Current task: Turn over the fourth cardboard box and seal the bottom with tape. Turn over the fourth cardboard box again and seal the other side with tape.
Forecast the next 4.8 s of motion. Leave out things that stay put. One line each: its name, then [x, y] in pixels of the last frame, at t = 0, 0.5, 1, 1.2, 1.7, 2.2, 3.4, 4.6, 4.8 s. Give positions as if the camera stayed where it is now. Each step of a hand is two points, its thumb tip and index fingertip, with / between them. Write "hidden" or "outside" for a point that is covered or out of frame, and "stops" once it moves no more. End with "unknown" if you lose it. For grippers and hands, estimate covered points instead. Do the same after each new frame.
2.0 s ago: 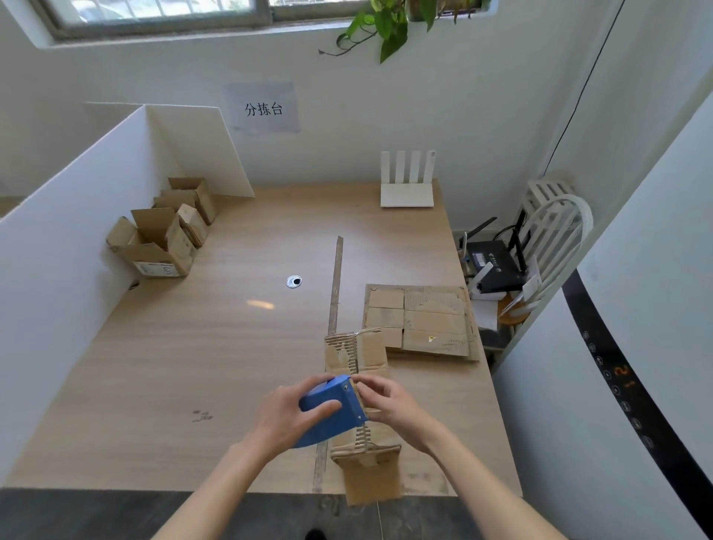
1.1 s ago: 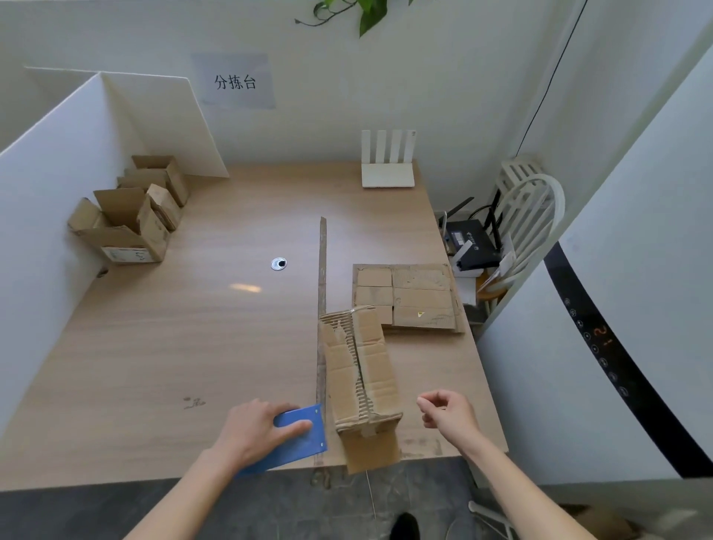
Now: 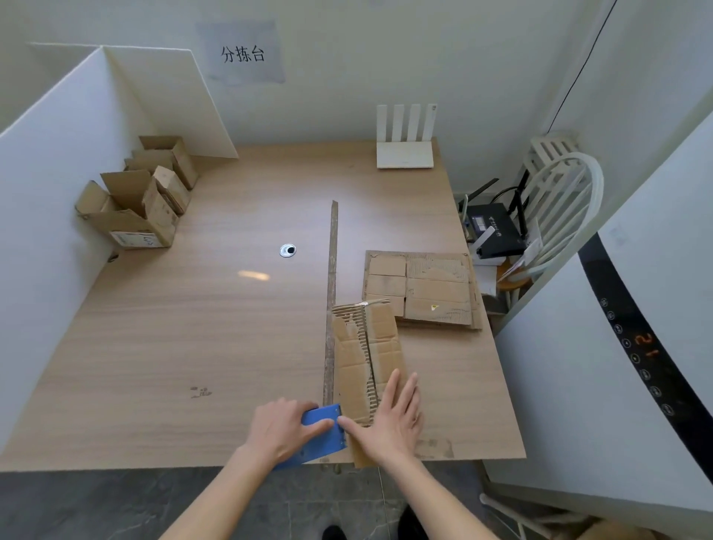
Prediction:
blue tape dispenser: [311, 435] [297, 438] [298, 431] [305, 430] [286, 402] stops
long cardboard box with torn seam: [369, 370] [366, 370] [370, 365] [370, 366] [370, 368] [396, 398] [381, 380] stops
left hand: [330, 418]/[317, 409] [311, 418]/[294, 411] [334, 414]/[314, 419] [331, 415]/[308, 416] [299, 410]/[291, 382] [359, 409]/[373, 345] [385, 415]/[370, 372] [376, 450]/[374, 390] [380, 449]/[375, 387]
right hand: [339, 414]/[404, 372] [337, 415]/[403, 369] [337, 415]/[404, 371] [336, 419]/[407, 373] [343, 421]/[406, 371] [420, 472]/[429, 380] [398, 393]/[407, 352] [398, 451]/[390, 397] [392, 453]/[387, 394]

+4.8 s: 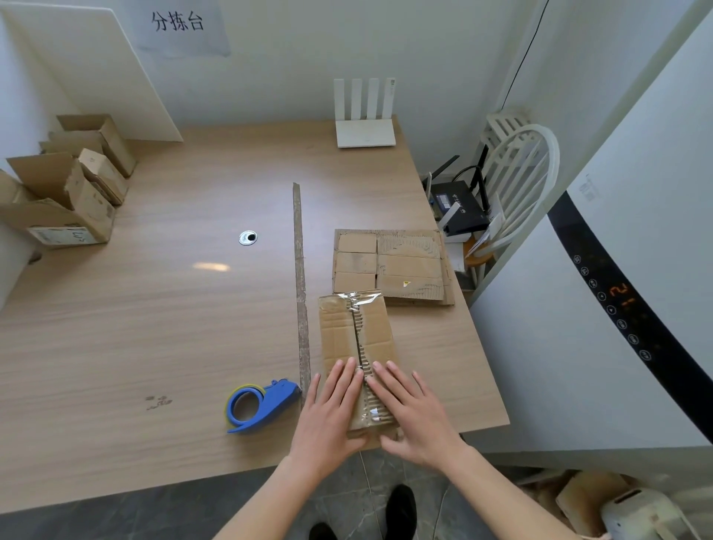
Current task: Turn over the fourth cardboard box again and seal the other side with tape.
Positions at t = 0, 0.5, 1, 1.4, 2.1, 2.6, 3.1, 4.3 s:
blue tape dispenser: [263, 405] [262, 399] [256, 380] [236, 368] [273, 385] [264, 450] [262, 457] [302, 443]
long cardboard box with torn seam: [359, 359] [362, 368] [356, 369] [362, 376] [362, 376] [362, 376] [362, 376] [362, 370]
left hand: [367, 435]/[357, 370] [285, 412]/[264, 380] [268, 387]/[259, 361] [247, 383]/[245, 337] [291, 388]/[287, 333] [290, 436]/[290, 399] [291, 437]/[290, 408] [325, 429]/[306, 407]
right hand: [380, 437]/[370, 376] [373, 418]/[383, 362] [354, 393]/[349, 350] [278, 362]/[263, 338] [320, 350]/[319, 353] [396, 414]/[398, 425] [438, 426]/[437, 436] [329, 433]/[399, 375]

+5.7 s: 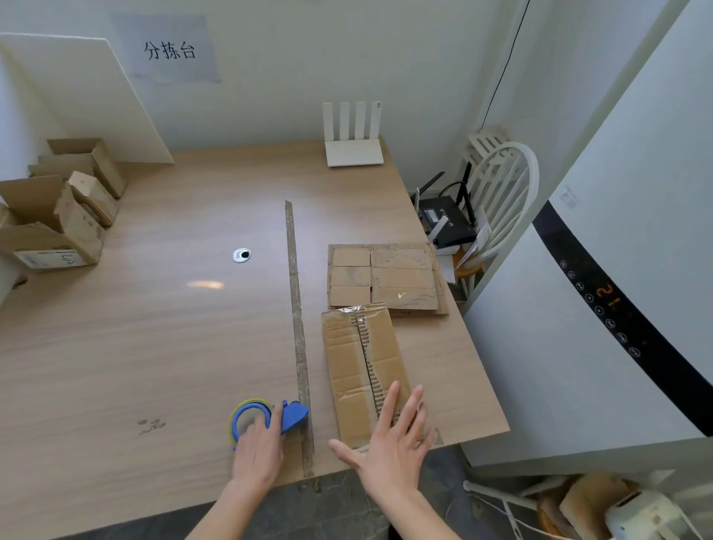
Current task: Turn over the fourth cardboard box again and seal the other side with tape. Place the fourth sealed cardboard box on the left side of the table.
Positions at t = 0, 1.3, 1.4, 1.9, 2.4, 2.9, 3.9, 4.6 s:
long cardboard box with torn seam: [365, 374] [364, 386] [356, 374] [301, 191] [257, 174] [205, 172] [65, 299] [78, 292]
left hand: [274, 432]/[274, 394] [354, 397]/[330, 362] [348, 407]/[316, 360] [254, 263]/[226, 231] [199, 215]/[137, 151] [169, 235]/[64, 142] outside [12, 279]/[2, 252]
right hand: [330, 436]/[405, 385] [373, 372]/[386, 327] [364, 372]/[375, 319] [326, 192]/[345, 201] [292, 187]/[302, 151] [135, 263]/[189, 49] [33, 317]/[40, 234] [73, 278]/[81, 255]

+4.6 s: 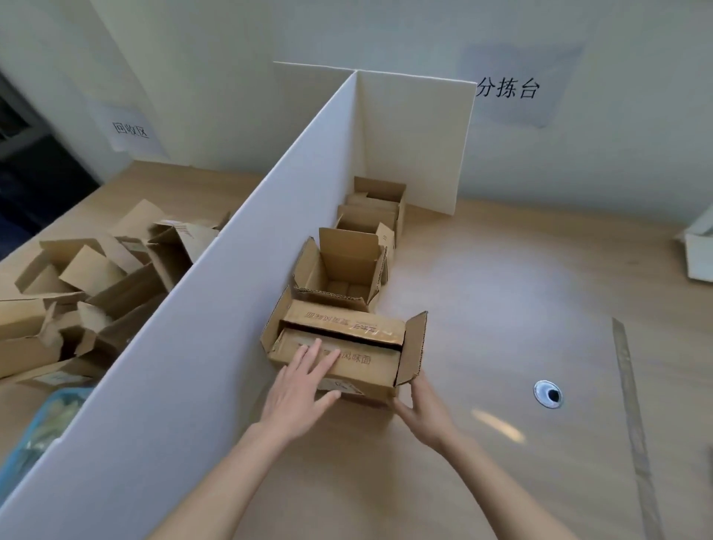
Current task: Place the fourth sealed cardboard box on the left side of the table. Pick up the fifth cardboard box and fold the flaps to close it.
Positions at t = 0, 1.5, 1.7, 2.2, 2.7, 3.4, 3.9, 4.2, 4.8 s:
long cardboard box with torn seam: [341, 351] [327, 353] [328, 350] [325, 344] [341, 333] stops
left hand: [339, 386]/[334, 344] [309, 408]/[314, 365] [334, 406]/[321, 355] [335, 372]/[324, 340] [447, 503]/[402, 391] unknown
right hand: [387, 396]/[394, 360] [375, 297]/[385, 314] [380, 290]/[387, 305] [370, 308]/[380, 291] [484, 497]/[515, 378] unknown

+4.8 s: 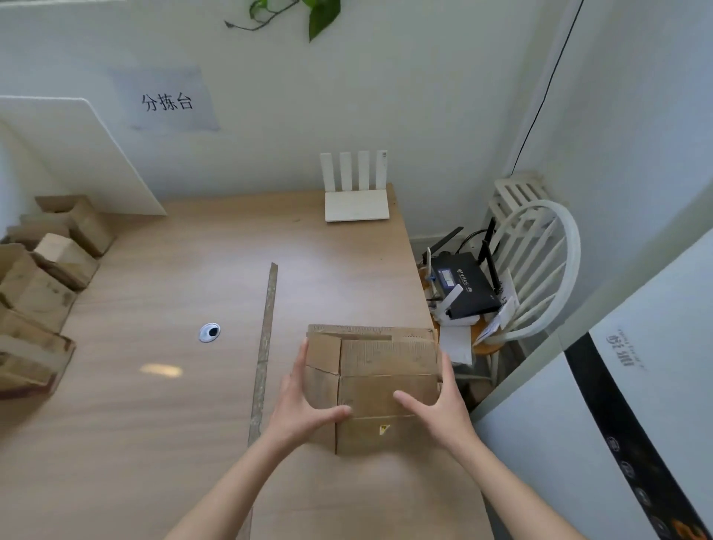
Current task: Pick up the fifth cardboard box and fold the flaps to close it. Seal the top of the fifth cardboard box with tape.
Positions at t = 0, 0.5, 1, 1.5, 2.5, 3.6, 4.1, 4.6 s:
small cardboard box: [372, 390] outside outside outside outside outside outside outside
left hand: [354, 413]/[307, 339] outside/[293, 523] outside outside outside outside outside outside
right hand: [392, 390]/[441, 342] [392, 539]/[419, 514] outside outside outside outside outside outside

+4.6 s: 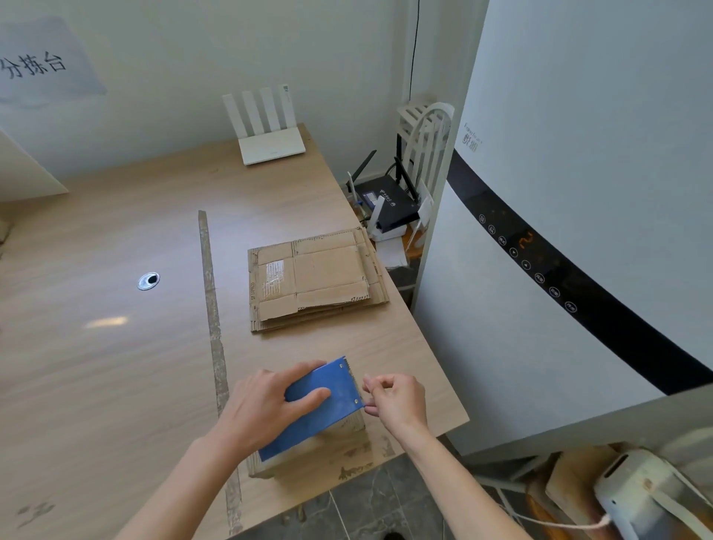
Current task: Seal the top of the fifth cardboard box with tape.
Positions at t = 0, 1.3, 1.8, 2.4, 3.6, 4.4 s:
blue tape dispenser: [312, 407] [254, 432] [227, 428] [168, 452] [198, 466] [214, 470]
small cardboard box: [314, 436] [288, 446] [263, 438] [278, 424] [301, 426] [292, 424]
left hand: [325, 387]/[330, 361] [269, 417]/[273, 399] [237, 415]/[248, 390] [188, 429]/[189, 418] [207, 445]/[217, 419] [225, 452]/[229, 420]
right hand: [366, 375]/[365, 386] [396, 423]/[387, 413] [286, 459]/[282, 363] [314, 447]/[301, 364] [340, 455]/[314, 384] [303, 462]/[310, 375]

